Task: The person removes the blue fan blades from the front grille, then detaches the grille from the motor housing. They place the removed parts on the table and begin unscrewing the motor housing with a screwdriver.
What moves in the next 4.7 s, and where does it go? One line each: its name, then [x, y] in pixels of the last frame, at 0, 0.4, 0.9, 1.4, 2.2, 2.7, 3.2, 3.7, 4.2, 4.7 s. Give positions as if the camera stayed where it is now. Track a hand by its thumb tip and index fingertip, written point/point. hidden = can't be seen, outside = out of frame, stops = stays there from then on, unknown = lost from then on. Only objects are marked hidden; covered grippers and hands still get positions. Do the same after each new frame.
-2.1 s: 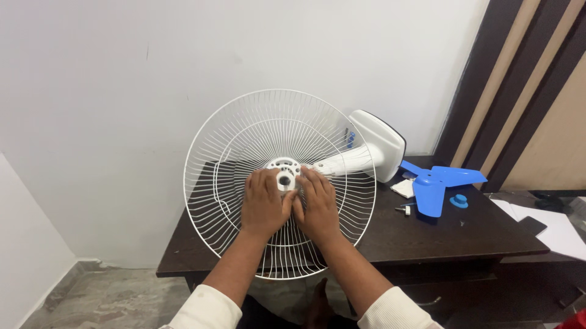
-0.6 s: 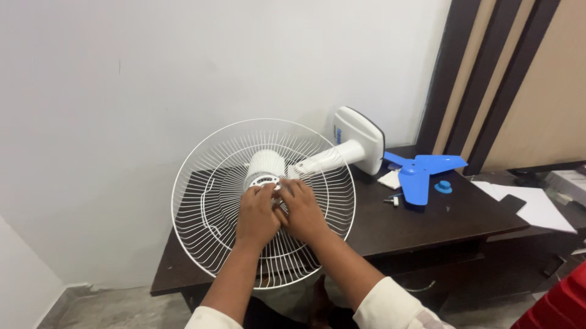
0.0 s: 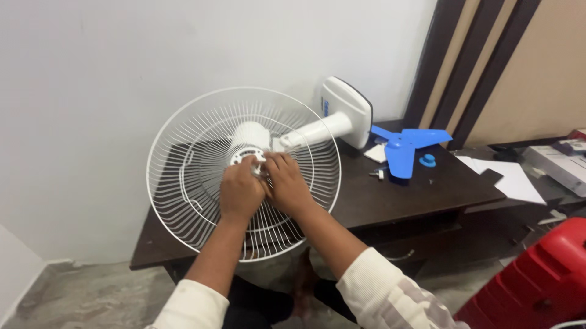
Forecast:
white wire fan grille: [244, 170] [244, 170] [244, 170] [254, 173] [258, 174] [266, 177] stops
white plastic lock ring: [260, 168] [260, 169] [260, 167] [265, 170] [235, 228] [244, 252] [242, 249] [245, 241] stops
small blue blade cap: [428, 160] [428, 160] [428, 160] [428, 160] [428, 160] [428, 160] [425, 166] [424, 171] [423, 174] [419, 179]
left hand: [253, 176]/[254, 161] [236, 170]/[240, 165] [178, 208]/[154, 193] [197, 225]/[176, 203] [185, 213]/[175, 202] [192, 220]/[183, 210] [190, 217]/[181, 207] [197, 211]/[187, 200] [194, 213]/[184, 202] [194, 215]/[187, 203]
right hand: [261, 180]/[263, 161] [261, 179]/[265, 166] [262, 178]/[266, 169] [265, 182]/[269, 165] [241, 239]/[235, 221] [371, 142]/[371, 135] [435, 163]/[436, 159] [441, 144]/[440, 159] [425, 147]/[419, 170] [422, 165]/[418, 171]

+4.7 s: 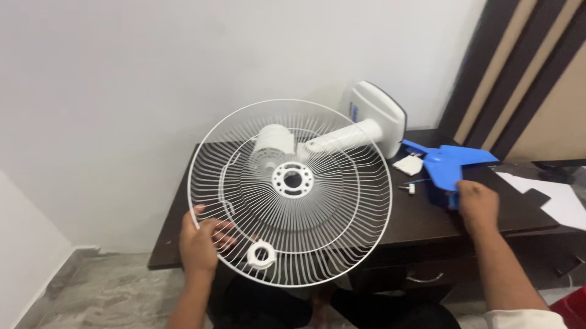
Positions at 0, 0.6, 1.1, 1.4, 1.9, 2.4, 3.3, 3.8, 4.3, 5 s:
white wire fan grille: [291, 186] [293, 186] [289, 187] [298, 189] [291, 194] [299, 196] [490, 234] [561, 237] outside [539, 188]
white plastic lock ring: [261, 255] [264, 253] [268, 257] [270, 257] [264, 261] [274, 273] [380, 294] hidden hidden hidden
blue three-blade fan propeller: [441, 157] [478, 148] [365, 142] [303, 181] [282, 185] [295, 193] [480, 284] [524, 242] [569, 238] [499, 181]
small blue blade cap: [452, 199] [460, 209] [385, 286] [385, 275] [383, 253] [382, 227] [501, 302] outside [565, 297] [494, 223]
left hand: [212, 221]/[206, 207] [212, 214]/[206, 203] [212, 218]/[206, 207] [213, 217]/[207, 206] [197, 214]/[207, 208] [196, 228]/[205, 222] [332, 201]/[334, 206] [402, 183]/[391, 177] [446, 195]/[444, 179] [409, 187]/[409, 183]
right hand: [458, 185]/[452, 191] [477, 190]/[467, 195] [395, 249]/[383, 249] [344, 250]/[342, 256] [337, 254]/[341, 260] [362, 220]/[369, 202] outside outside outside outside/[583, 247]

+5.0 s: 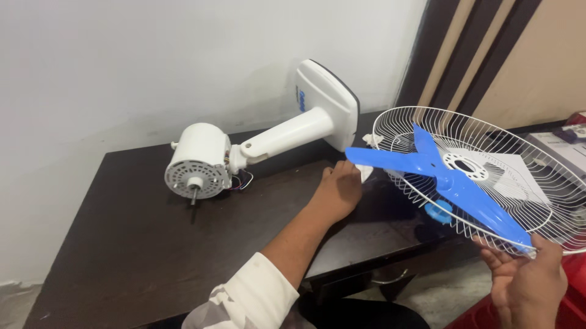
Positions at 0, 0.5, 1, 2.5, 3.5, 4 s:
white wire fan grille: [476, 175] [453, 165] [432, 161] [428, 171] stops
blue three-blade fan propeller: [438, 174] [409, 164] [391, 155] [391, 164] stops
small blue blade cap: [439, 211] [409, 200] [385, 188] [385, 200] stops
thin blue screwdriver: hidden [310, 166] [179, 196] hidden [300, 189] [298, 190]
white fan body with motor and base: [273, 140] [273, 140] [273, 140] [273, 140] [273, 140] [216, 158]
left hand: [355, 183]/[355, 179] [301, 172]/[298, 171] [167, 213]/[175, 199] [248, 225]/[260, 207] [248, 162]/[228, 136] [212, 182]/[187, 153]
right hand: [538, 236]/[517, 229] [487, 217]/[477, 217] [449, 216]/[440, 219] [272, 207]/[265, 204] [316, 195]/[304, 188] [313, 196]/[302, 188]

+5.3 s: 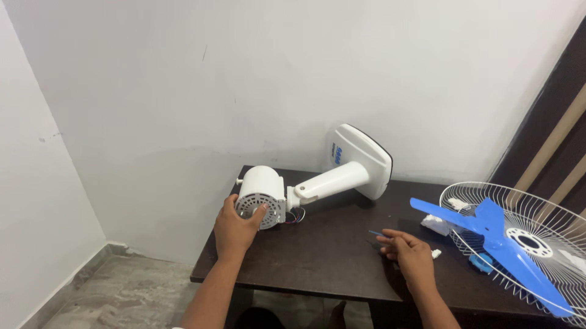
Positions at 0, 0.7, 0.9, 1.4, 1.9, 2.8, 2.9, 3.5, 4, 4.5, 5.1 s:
thin blue screwdriver: [378, 234] [378, 232] [383, 229] [409, 247] hidden hidden hidden hidden hidden hidden hidden
white fan body with motor and base: [322, 186] [322, 186] [324, 184] [323, 179] [329, 190] [332, 199] [333, 197] [318, 186] [318, 182] [322, 183] [324, 185]
left hand: [266, 205]/[235, 195] [252, 225]/[233, 187] [271, 224]/[240, 183] [274, 212]/[245, 183] [275, 209]/[253, 186] [272, 211]/[260, 186] [269, 209]/[255, 186] [253, 189]/[233, 170] [252, 174]/[233, 170] [259, 171]/[238, 168] [260, 176]/[238, 169]
right hand: [397, 238]/[385, 230] [393, 232]/[385, 230] [396, 230]/[389, 232] [408, 243]/[402, 227] [403, 155]/[407, 171] [386, 180]/[400, 180] [389, 184]/[404, 184] [377, 195]/[394, 197] [367, 217]/[386, 220] [360, 221]/[379, 221] [362, 225]/[379, 232]

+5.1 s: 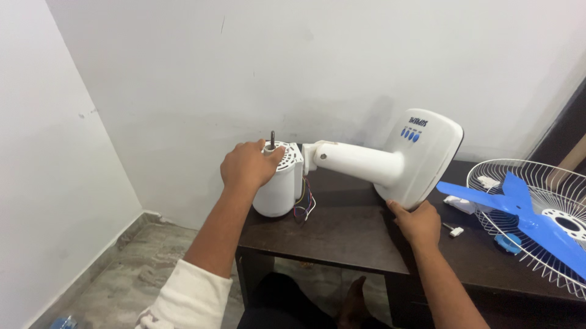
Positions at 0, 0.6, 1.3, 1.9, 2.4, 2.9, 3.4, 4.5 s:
white fan body with motor and base: [349, 160] [340, 154] [336, 152] [341, 155] [346, 161] [352, 170] [355, 167] [359, 166]
left hand: [282, 149]/[260, 142] [281, 149]/[258, 141] [280, 151]/[258, 142] [284, 155]/[260, 143] [288, 181]/[255, 159] [293, 203]/[267, 177] [303, 218]/[270, 174] [276, 202]/[270, 190]
right hand: [389, 202]/[407, 209] [412, 187]/[415, 188] [411, 199]/[406, 190] [411, 201]/[416, 190] [412, 201]/[419, 188] [419, 202]/[421, 187] [425, 196]/[432, 182] [402, 185]/[396, 185]

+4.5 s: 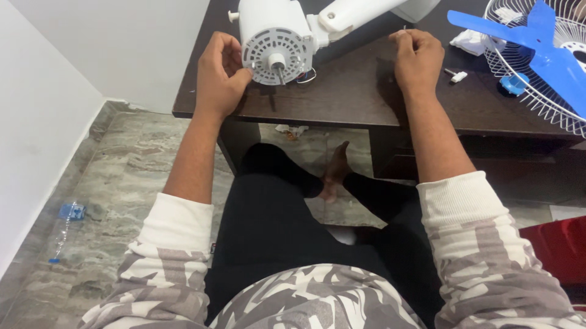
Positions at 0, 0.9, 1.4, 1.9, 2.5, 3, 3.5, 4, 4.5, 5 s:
thin blue screwdriver: hidden hidden [355, 62] [277, 59] hidden hidden [266, 41] [260, 51] [262, 52] hidden
white fan body with motor and base: [350, 13] [350, 13] [350, 13] [350, 13] [350, 13] [346, 5] [356, 1] [351, 12] [351, 14] [346, 11]
left hand: [248, 69]/[239, 53] [251, 74]/[253, 83] [243, 60]/[239, 61] [291, 95]/[245, 45] [295, 97]/[246, 44] [295, 95]/[245, 41] [294, 101]/[250, 42] [292, 100]/[247, 48] [294, 99]/[250, 46] [289, 98]/[249, 49]
right hand: [404, 31]/[396, 34] [378, 67]/[369, 73] [367, 74]/[365, 65] [290, 67]/[295, 60] [266, 53]/[269, 47] [272, 39]/[271, 33] [279, 35]/[278, 35] [267, 36]/[270, 41] [275, 35]/[275, 34] [280, 55]/[275, 49]

